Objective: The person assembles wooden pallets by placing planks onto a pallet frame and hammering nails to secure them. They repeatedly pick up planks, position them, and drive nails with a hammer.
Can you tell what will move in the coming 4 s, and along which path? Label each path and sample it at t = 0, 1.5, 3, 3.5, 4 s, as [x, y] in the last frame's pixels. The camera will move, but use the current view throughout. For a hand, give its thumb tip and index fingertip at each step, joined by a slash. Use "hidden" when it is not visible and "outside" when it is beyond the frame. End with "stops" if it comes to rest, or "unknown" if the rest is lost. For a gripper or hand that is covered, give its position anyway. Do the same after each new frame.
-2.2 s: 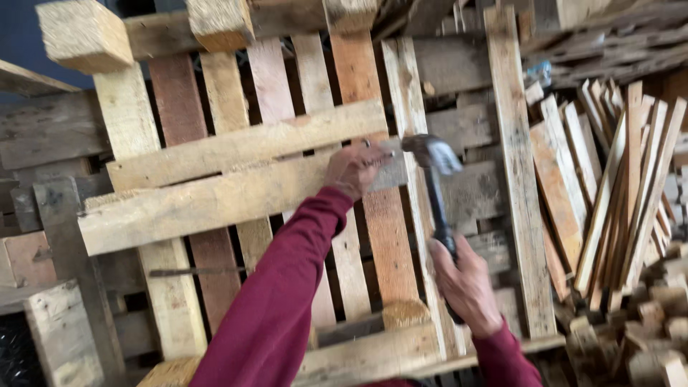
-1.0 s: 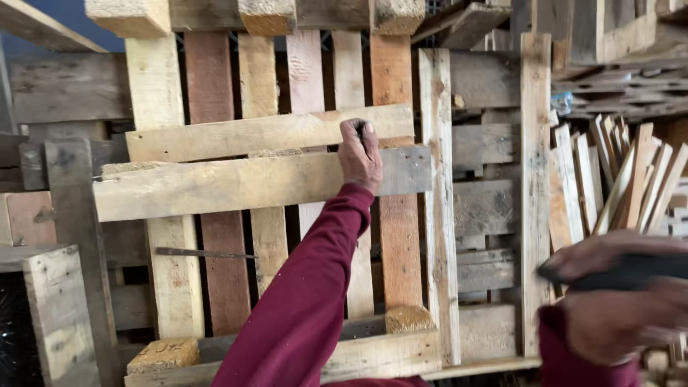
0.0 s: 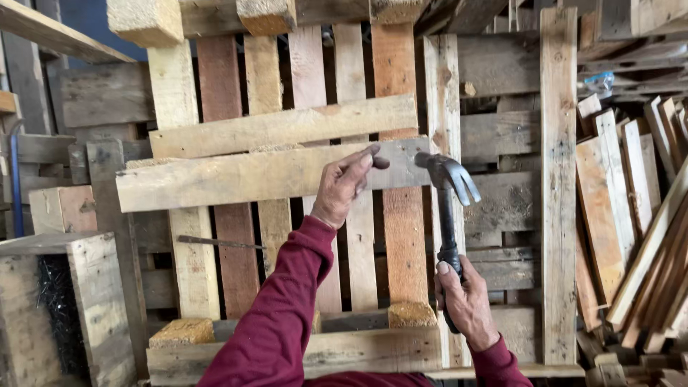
claw hammer: [446, 210] [648, 340] [606, 250] [414, 205] [276, 220]
handful of dark nails: [374, 160] [326, 136] [324, 131] [288, 189] [119, 195]
left hand: [371, 166]/[377, 150] [327, 138]/[327, 131] [332, 120]/[335, 123] [264, 160]/[286, 162] [126, 191]/[130, 182]
right hand: [443, 264]/[439, 270] [645, 355]/[614, 339] [525, 285]/[499, 269] [384, 261]/[381, 267] [267, 270]/[278, 267]

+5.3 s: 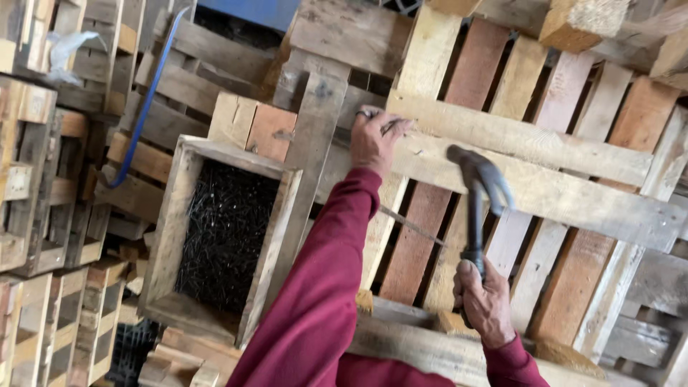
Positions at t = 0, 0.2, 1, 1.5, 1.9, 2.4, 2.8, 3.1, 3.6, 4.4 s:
claw hammer: [475, 210] [445, 261] [450, 235] [633, 299] outside [680, 271] [455, 196] [444, 216] [446, 212] [521, 251]
handful of dark nails: [387, 126] hidden hidden hidden hidden hidden [352, 155] [367, 163] [382, 155] hidden
left hand: [410, 121]/[398, 119] [415, 111]/[401, 113] [403, 103]/[396, 108] [360, 114]/[353, 116] [360, 118]/[352, 119] [348, 130]/[352, 129] [345, 138]/[352, 132] [356, 147]/[362, 149] [392, 149]/[390, 148] [366, 180]/[363, 171]
right hand: [463, 262]/[460, 262] [470, 307]/[475, 293] [445, 275]/[448, 280] [548, 282]/[520, 266] [647, 308]/[596, 280] [636, 297]/[595, 239] [454, 250]/[450, 257] [436, 265]/[435, 266] [442, 261]/[440, 267] [453, 243]/[450, 240]

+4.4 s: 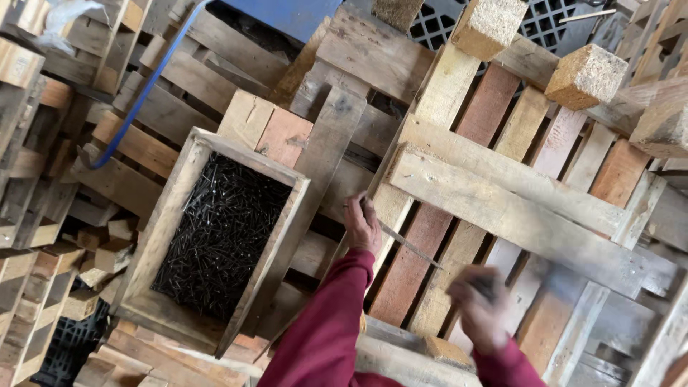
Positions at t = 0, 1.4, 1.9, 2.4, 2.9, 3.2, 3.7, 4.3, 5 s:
claw hammer: [521, 288] [550, 274] [433, 302] [392, 316] [553, 298] [540, 275] [548, 305] outside [603, 295]
thin metal rod: [409, 245] [382, 230] [282, 289] stops
handful of dark nails: hidden hidden hidden hidden [400, 237] [508, 219] [500, 223] [486, 168] [501, 179]
left hand: [370, 200]/[368, 190] [368, 232]/[368, 225] [249, 290]/[249, 278] [230, 227]/[229, 226] [406, 246]/[396, 240] [512, 226]/[515, 221] [509, 228]/[509, 224] [493, 176]/[502, 167] [500, 165]/[511, 164]
right hand: [459, 274]/[453, 269] [513, 295]/[503, 301] [434, 347]/[434, 353] [409, 357]/[424, 345] [514, 327]/[508, 331] [518, 323]/[511, 325] [532, 350]/[512, 343] outside [596, 333]/[574, 341]

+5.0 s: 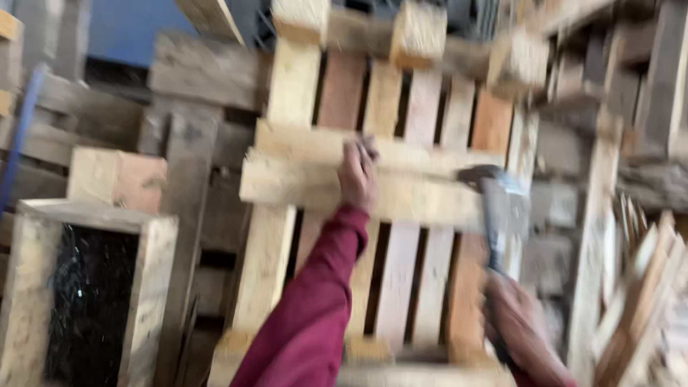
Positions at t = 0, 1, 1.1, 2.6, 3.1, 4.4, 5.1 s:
claw hammer: [492, 231] [443, 246] [463, 251] [623, 324] [502, 237] [63, 346] [120, 381]
wooden pallet with blocks: [378, 199] [378, 199] [378, 199] [378, 199] [378, 199] [389, 210] [383, 196]
handful of dark nails: [365, 151] [378, 199] [384, 199] hidden hidden hidden hidden
left hand: [357, 138]/[371, 133] [390, 198]/[387, 193] [396, 199]/[393, 194] [345, 154]/[349, 138] [343, 142]/[346, 127] [124, 309]/[105, 318] [308, 360]/[311, 351]
right hand: [496, 269]/[479, 284] [439, 296]/[430, 303] [452, 304]/[440, 302] [578, 312]/[543, 302] [472, 287]/[462, 288] [326, 337]/[334, 325] [404, 335]/[421, 362]

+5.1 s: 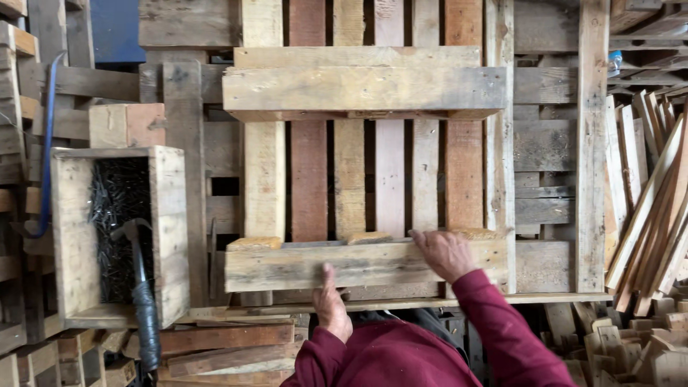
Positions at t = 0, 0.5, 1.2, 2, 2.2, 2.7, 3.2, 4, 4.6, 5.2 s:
wooden pallet with blocks: [365, 108] [344, 149] [361, 158] [449, 173] [445, 168] [383, 117] [379, 113] [363, 129] [373, 83] [309, 133]
left hand: [323, 270]/[328, 271] [267, 309]/[271, 306] [311, 210]/[311, 204] [439, 136]/[431, 143] [463, 123]/[451, 116] [445, 106]/[432, 91] [344, 222]/[328, 194] [334, 289]/[349, 251] [364, 259]/[367, 200] [363, 235]/[334, 199]
right hand: [408, 233]/[429, 255] [374, 169]/[381, 156] [379, 143]/[402, 159] [467, 199]/[468, 213] [451, 196]/[432, 208] [351, 135]/[338, 140] [477, 248]/[500, 234] [425, 280]/[473, 252] [445, 222]/[490, 189] [436, 202]/[481, 170]

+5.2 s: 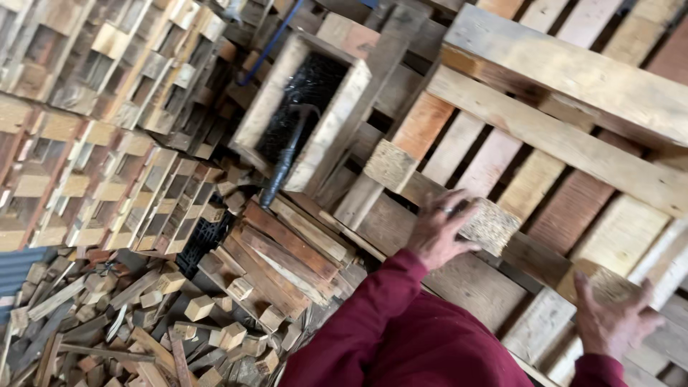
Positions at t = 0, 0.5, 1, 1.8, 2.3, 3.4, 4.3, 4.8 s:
claw hammer: [288, 151] [302, 140] [382, 164] [498, 310] [496, 308] [418, 261] [434, 230] [412, 250]
left hand: [479, 250]/[478, 199] [308, 155]/[298, 158] [375, 192]/[389, 196] [425, 169]/[417, 171] [425, 170]/[417, 173] [411, 156]/[415, 151] [418, 167]/[417, 167] [418, 165]/[417, 166]
right hand: [576, 272]/[660, 277] [537, 242]/[548, 237] [376, 230]/[391, 221] [446, 322]/[424, 314] [446, 321]/[419, 313] [413, 295]/[424, 310] [425, 263]/[424, 271] [404, 282]/[408, 297]

